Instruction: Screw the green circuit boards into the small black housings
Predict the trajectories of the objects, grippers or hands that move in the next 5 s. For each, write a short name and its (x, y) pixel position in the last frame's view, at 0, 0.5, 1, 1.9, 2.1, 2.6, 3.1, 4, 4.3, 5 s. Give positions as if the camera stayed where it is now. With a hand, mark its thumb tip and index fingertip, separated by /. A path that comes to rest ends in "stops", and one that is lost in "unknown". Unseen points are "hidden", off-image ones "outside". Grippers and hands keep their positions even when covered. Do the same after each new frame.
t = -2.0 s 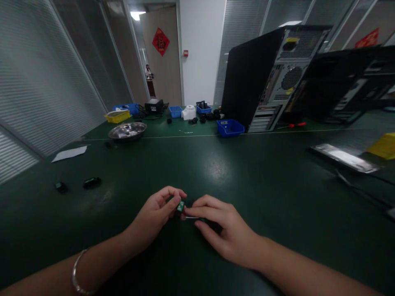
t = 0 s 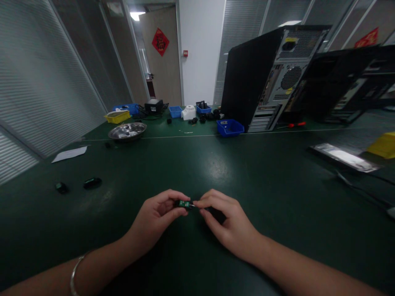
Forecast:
small black housing: (185, 205) (185, 205) (185, 205) (174, 198) (176, 199) (174, 202) (174, 203) (190, 210) stops
green circuit board: (185, 204) (183, 203) (185, 203) hidden hidden hidden hidden hidden hidden (199, 207)
screwdriver with dark green handle: (207, 210) (207, 210) (208, 210) (211, 202) (215, 197) (221, 198) (215, 202) (208, 210) (208, 213) (214, 208)
left hand: (188, 210)/(189, 201) (186, 208)/(187, 199) (187, 210)/(186, 200) (177, 202)/(183, 196) (179, 204)/(185, 196) (180, 208)/(186, 199) (182, 206)/(187, 199) (195, 214)/(197, 210) (195, 217)/(195, 202) (197, 227)/(194, 203)
right hand: (203, 212)/(191, 209) (202, 211)/(192, 209) (203, 211)/(191, 210) (205, 202)/(196, 200) (209, 196)/(200, 194) (214, 207)/(212, 202) (210, 208)/(208, 207) (200, 213)/(195, 212) (200, 217)/(191, 210) (198, 214)/(195, 205)

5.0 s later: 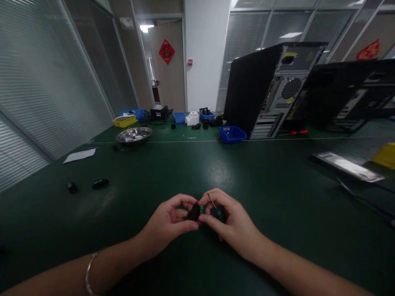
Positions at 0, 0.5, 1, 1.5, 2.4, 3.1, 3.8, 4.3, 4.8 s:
small black housing: (194, 213) (194, 213) (175, 196) (86, 169) (184, 185) (193, 194) (194, 195) (191, 194) (190, 191)
green circuit board: (202, 210) (199, 215) hidden hidden hidden (192, 194) (193, 194) (191, 192) (189, 191)
screwdriver with dark green handle: (217, 210) (215, 217) (214, 220) (215, 215) (220, 196) (211, 197) (212, 199) (209, 198) (215, 199)
left hand: (200, 228)/(197, 206) (198, 220)/(195, 207) (178, 193)/(178, 183) (82, 173)/(90, 163) (184, 180)/(191, 174) (198, 199)/(201, 193) (198, 198)/(201, 194) (194, 194)/(199, 193) (194, 195)/(197, 190)
right hand: (201, 216)/(199, 207) (199, 224)/(195, 213) (203, 224)/(191, 203) (207, 219)/(197, 210) (214, 200)/(209, 189) (210, 204)/(202, 195) (210, 202)/(205, 188) (208, 201)/(207, 187) (210, 200)/(198, 190)

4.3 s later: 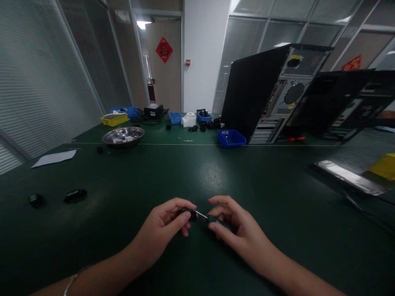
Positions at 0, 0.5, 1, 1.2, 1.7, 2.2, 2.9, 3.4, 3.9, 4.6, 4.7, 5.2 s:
screwdriver with dark green handle: (211, 220) (220, 223) (221, 231) (215, 227) (214, 224) (214, 225) (213, 224) (214, 224) (212, 224) (215, 224) (216, 225) (217, 221)
left hand: (192, 214)/(198, 212) (193, 216)/(196, 208) (196, 222)/(198, 210) (199, 225)/(200, 212) (198, 224)/(200, 215) (198, 224)/(199, 217) (198, 224)/(199, 216) (198, 225)/(201, 217) (198, 221)/(198, 213) (192, 212)/(199, 212) (192, 213)/(200, 212) (192, 207)/(191, 202)
right hand: (210, 224)/(208, 204) (212, 223)/(197, 209) (213, 233)/(197, 214) (211, 234)/(197, 215) (208, 231)/(197, 218) (209, 230)/(197, 222) (207, 230)/(196, 223) (214, 232)/(203, 216) (212, 230)/(200, 221) (210, 228)/(197, 217) (211, 230)/(198, 218) (213, 225)/(200, 212)

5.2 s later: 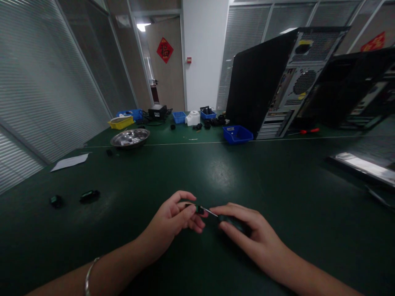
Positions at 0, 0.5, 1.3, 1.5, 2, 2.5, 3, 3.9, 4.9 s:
small black housing: (196, 209) (188, 202) (197, 207) (197, 209) (199, 213) (200, 212) (202, 217) (199, 210) (188, 208)
green circuit board: (193, 207) (189, 203) (195, 209) (195, 211) (197, 213) (198, 212) (199, 217) (197, 211) (198, 211)
left hand: (198, 206)/(197, 201) (196, 206)/(200, 194) (196, 212)/(204, 196) (195, 212)/(204, 198) (195, 210)/(207, 206) (199, 209)/(208, 207) (201, 212)/(211, 215) (196, 207)/(205, 204) (200, 215)/(189, 206)
right hand: (220, 224)/(207, 211) (221, 221)/(209, 208) (222, 225)/(208, 211) (220, 225)/(207, 212) (221, 228)/(206, 214) (220, 227)/(205, 213) (220, 230)/(205, 217) (223, 221)/(211, 209) (223, 222)/(213, 205)

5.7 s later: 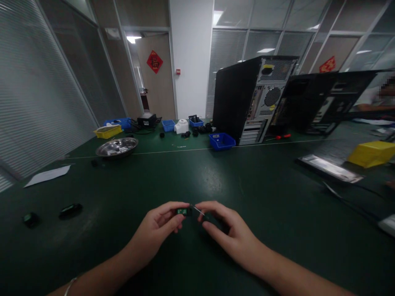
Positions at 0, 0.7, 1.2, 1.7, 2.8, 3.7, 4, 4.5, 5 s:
small black housing: (185, 211) (183, 215) (181, 218) (182, 221) (182, 210) (180, 216) (180, 218) (179, 221) (182, 218)
green circuit board: (182, 211) (181, 215) (178, 217) (179, 219) hidden (178, 216) (178, 217) (179, 220) hidden
screwdriver with dark green handle: (209, 218) (209, 224) (206, 227) (207, 228) (209, 232) (208, 223) (208, 229) stops
left hand: (184, 216)/(189, 206) (186, 222)/(190, 211) (186, 223)/(191, 216) (185, 222)/(191, 216) (182, 211)/(184, 203) (188, 223)/(191, 210) (187, 222)/(190, 214) (189, 227)/(194, 215) (186, 221)/(191, 213)
right hand: (204, 224)/(194, 211) (202, 227)/(188, 214) (201, 229)/(186, 218) (200, 231)/(186, 221) (203, 241)/(188, 216) (203, 227)/(189, 213) (202, 233)/(188, 219) (201, 230)/(186, 221) (202, 231)/(186, 222)

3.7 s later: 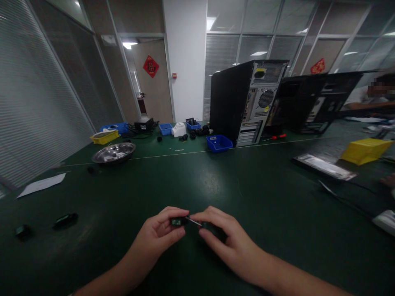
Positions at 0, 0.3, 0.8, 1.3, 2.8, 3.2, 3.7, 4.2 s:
green circuit board: (176, 222) (176, 223) (177, 226) hidden (181, 216) (179, 233) (177, 257) (177, 257)
screwdriver with dark green handle: (207, 227) (207, 234) (207, 233) (207, 234) (211, 227) (209, 233) (212, 219) (199, 264)
left hand: (186, 228)/(189, 214) (185, 228)/(189, 218) (187, 232)/(192, 219) (185, 226)/(189, 218) (181, 220)/(185, 206) (185, 227)/(183, 220) (184, 226)/(185, 220) (181, 222)/(184, 215)
right hand: (201, 231)/(188, 218) (201, 238)/(186, 224) (200, 235)/(185, 226) (200, 236)/(184, 227) (201, 228)/(189, 217) (201, 237)/(186, 226) (204, 221)/(195, 217) (198, 268)/(183, 267)

